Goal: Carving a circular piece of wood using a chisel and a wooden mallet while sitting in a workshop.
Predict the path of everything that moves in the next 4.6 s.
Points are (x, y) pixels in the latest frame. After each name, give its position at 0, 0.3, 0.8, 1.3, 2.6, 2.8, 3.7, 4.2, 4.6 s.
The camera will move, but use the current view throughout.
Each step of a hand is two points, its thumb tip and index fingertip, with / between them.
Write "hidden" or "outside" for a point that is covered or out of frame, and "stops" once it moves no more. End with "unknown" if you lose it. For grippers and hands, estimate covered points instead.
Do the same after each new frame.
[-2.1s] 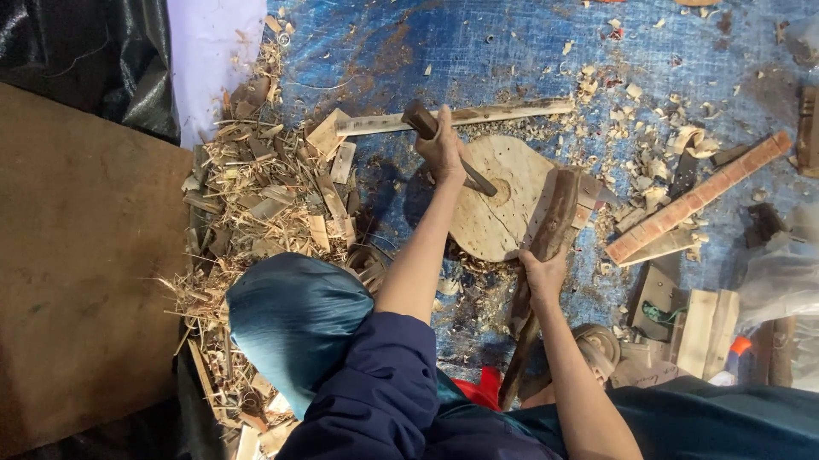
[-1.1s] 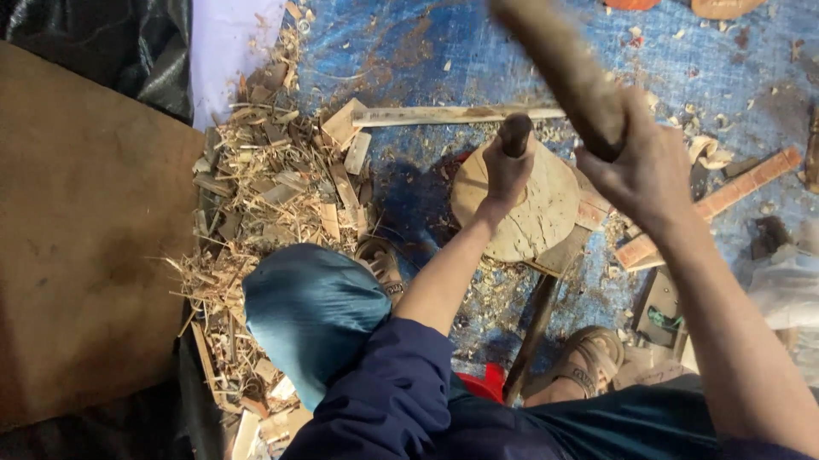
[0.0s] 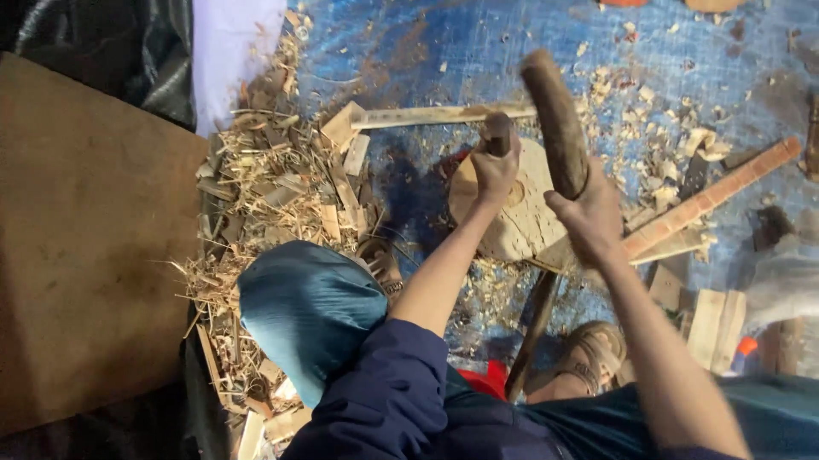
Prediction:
wood-handled metal chisel: (499, 148) (476, 156) (447, 182) (513, 167) (567, 205) (562, 209) (544, 212) (470, 132) (431, 199)
wooden club mallet: (571, 160) (558, 236) (568, 227) (579, 219) (683, 307) (624, 272) (660, 269) (678, 265) (662, 267)
round wooden disc: (512, 198) (512, 198) (512, 198) (512, 198) (512, 198) (512, 198) (512, 198) (512, 198) (494, 175)
left hand: (515, 130)/(493, 159) (482, 135)/(483, 148) (426, 154)/(432, 168) (546, 163)/(545, 159) (582, 221)/(594, 204) (579, 221)/(590, 205) (567, 230)/(582, 213) (493, 123)/(489, 131) (437, 179)/(435, 177)
right hand: (541, 200)/(566, 175) (533, 244)/(551, 237) (540, 232)/(562, 222) (545, 220)/(566, 213) (623, 279)/(651, 287) (572, 275)/(600, 278) (603, 268)/(630, 268) (625, 259)/(646, 264) (614, 263)/(629, 271)

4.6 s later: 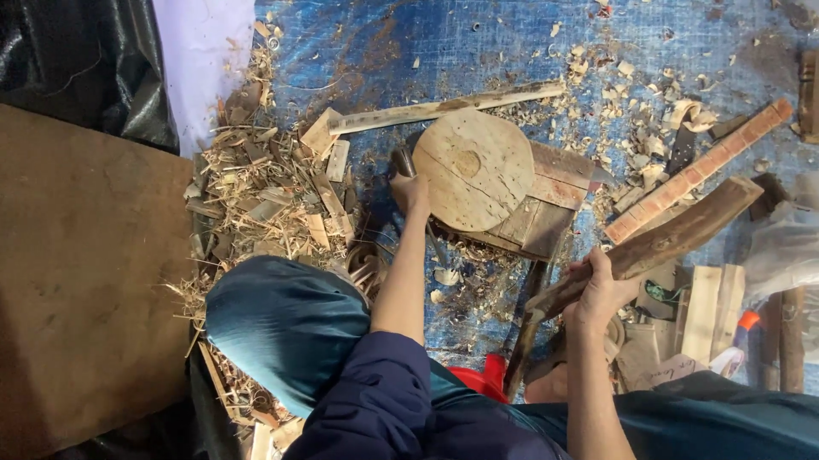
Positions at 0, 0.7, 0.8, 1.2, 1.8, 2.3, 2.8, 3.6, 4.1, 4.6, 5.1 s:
wood-handled metal chisel: (416, 198) (450, 152) (449, 147) (475, 135) (476, 133) (481, 135) (476, 134) (455, 149) (460, 145) (466, 132) (477, 131)
wooden club mallet: (644, 249) (624, 245) (622, 244) (605, 241) (589, 239) (586, 240) (579, 244) (556, 251) (560, 239) stops
round wooden disc: (473, 169) (517, 183) stops
left hand: (419, 178)/(417, 176) (467, 121)/(445, 133) (463, 109)/(443, 121) (487, 104)/(480, 108) (490, 96)/(469, 95) (494, 111)/(467, 107) (488, 116)/(456, 99) (445, 107)/(436, 113) (455, 98)/(446, 104) (464, 81)/(458, 92) (490, 82)/(480, 93)
right hand: (596, 250)/(612, 256) (584, 248)/(603, 246) (581, 247)/(601, 245) (564, 245)/(584, 242) (555, 242)/(573, 237) (553, 243)/(571, 240) (545, 248)/(562, 244) (534, 251)/(553, 244) (531, 241)/(554, 232) stops

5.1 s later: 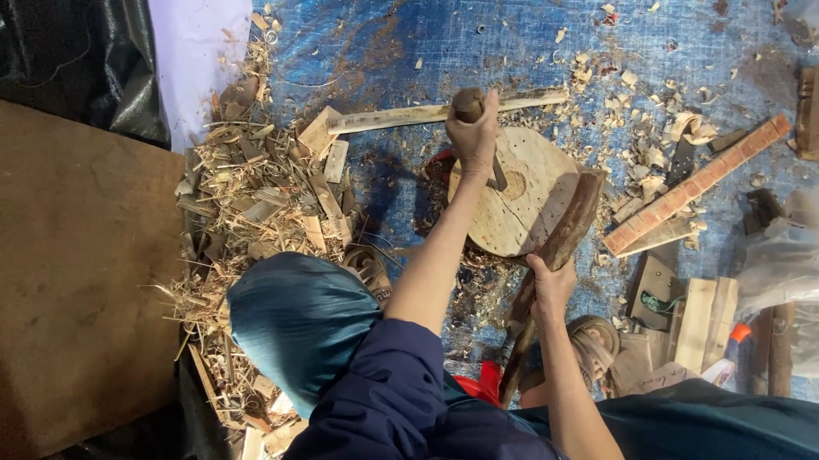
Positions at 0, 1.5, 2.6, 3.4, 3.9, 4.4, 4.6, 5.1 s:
wood-handled metal chisel: (481, 141) (499, 159) (503, 155) (531, 162) (505, 156) (484, 163) (463, 166) (460, 167)
wooden club mallet: (559, 245) (582, 143) (561, 181) (622, 181) (626, 223) (606, 251) stops
left hand: (497, 91)/(486, 101) (525, 135)/(514, 154) (524, 151)/(526, 147) (555, 158)/(547, 158) (533, 139)/(530, 147) (498, 131)/(496, 141) (455, 130)/(458, 139) (442, 125)/(449, 151)
right hand: (530, 254)/(553, 245) (566, 187)/(600, 148) (535, 219)/(559, 182) (612, 217)/(623, 184) (627, 261)/(635, 237) (624, 283)/(621, 264) stops

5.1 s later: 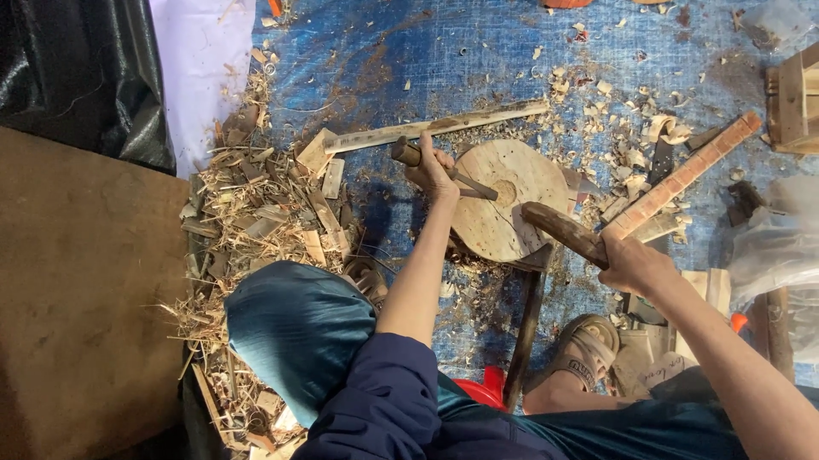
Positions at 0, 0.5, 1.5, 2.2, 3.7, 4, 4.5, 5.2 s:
wood-handled metal chisel: (445, 171) (449, 165) (452, 161) (456, 159) (484, 161) (472, 160) (442, 190) (450, 171)
wooden club mallet: (592, 247) (592, 248) (592, 249) (593, 251) (533, 160) (571, 198) (557, 236) (554, 236)
left hand: (426, 133)/(435, 157) (435, 126)/(440, 148) (443, 120)/(450, 146) (448, 118)/(453, 142) (504, 141)/(493, 154) (484, 131)/(484, 141) (412, 163)/(418, 172) (440, 139)/(443, 157)
right hand: (610, 276)/(608, 258) (610, 279)/(608, 257) (610, 282)/(609, 262) (609, 284)/(608, 259) (546, 188)/(549, 163) (547, 220)/(563, 194) (536, 248)/(555, 236) (536, 248)/(552, 234)

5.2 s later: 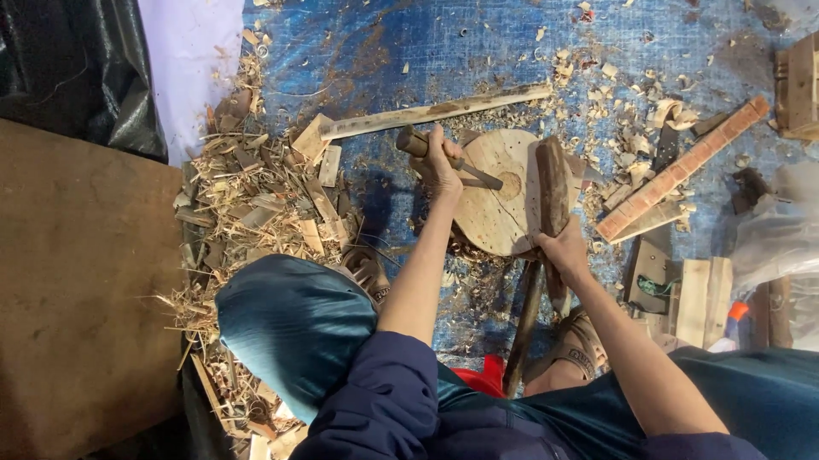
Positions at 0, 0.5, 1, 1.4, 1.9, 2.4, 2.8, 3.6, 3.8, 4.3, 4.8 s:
wood-handled metal chisel: (449, 160) (437, 156) (441, 156) (450, 157) (457, 157) (458, 163) (461, 167) (433, 174) (432, 177) (551, 226) (546, 221)
wooden club mallet: (555, 226) (556, 208) (550, 211) (552, 208) (535, 151) (525, 159) (529, 157) (541, 227) (543, 228) (545, 215) (545, 216)
left hand: (439, 126)/(442, 145) (433, 121)/(439, 140) (438, 121)/(442, 137) (456, 120)/(461, 136) (475, 143)/(473, 155) (473, 146)/(471, 156) (478, 143)/(471, 161) (413, 141)/(425, 156) (410, 143)/(426, 161) (591, 237)/(589, 227) (580, 231)/(576, 225)
right hand: (536, 239)/(552, 224) (533, 221)/(556, 201) (529, 226)/(557, 199) (533, 221)/(553, 201) (538, 160)/(528, 132) (531, 166)/(530, 156) (532, 170)/(524, 135) (516, 238)/(545, 217) (522, 242)/(545, 219) (526, 240)/(550, 224) (550, 246)/(574, 231)

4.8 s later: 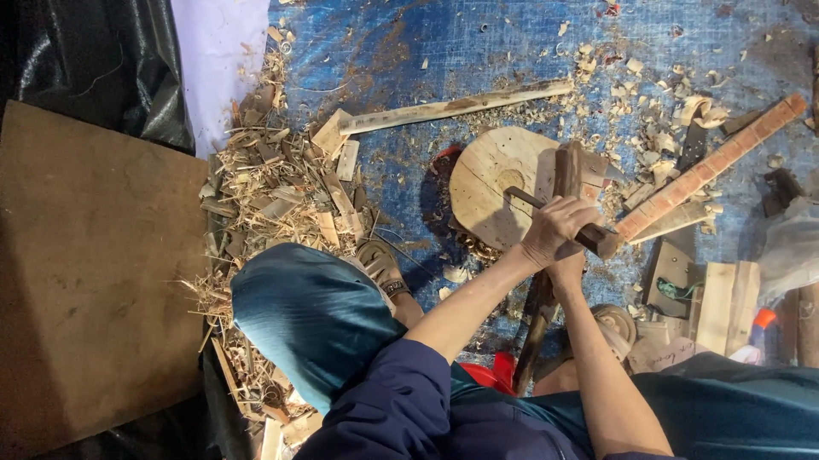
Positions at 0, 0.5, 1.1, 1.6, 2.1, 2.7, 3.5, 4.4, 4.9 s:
wood-handled metal chisel: (563, 220) (562, 217) (564, 215) (557, 189) (549, 183) (552, 193) (547, 244) (442, 155) (435, 158)
wooden club mallet: (563, 215) (562, 217) (564, 215) (699, 245) (636, 237) (619, 237) (550, 264) stops
left hand: (598, 230)/(595, 225) (603, 220)/(595, 224) (599, 219)/(592, 222) (590, 183)/(579, 191) (579, 175)/(572, 182) (576, 182)/(573, 183) (590, 254)/(575, 260) (437, 123)/(441, 138) (425, 126)/(430, 140)
right hand: (567, 245)/(593, 231) (595, 266)/(622, 252) (543, 232)/(572, 220) (614, 245)/(680, 254) (595, 262)/(633, 246) (576, 261)/(621, 255) (537, 271)/(548, 276) (539, 281)/(557, 267) (537, 280)/(555, 269)

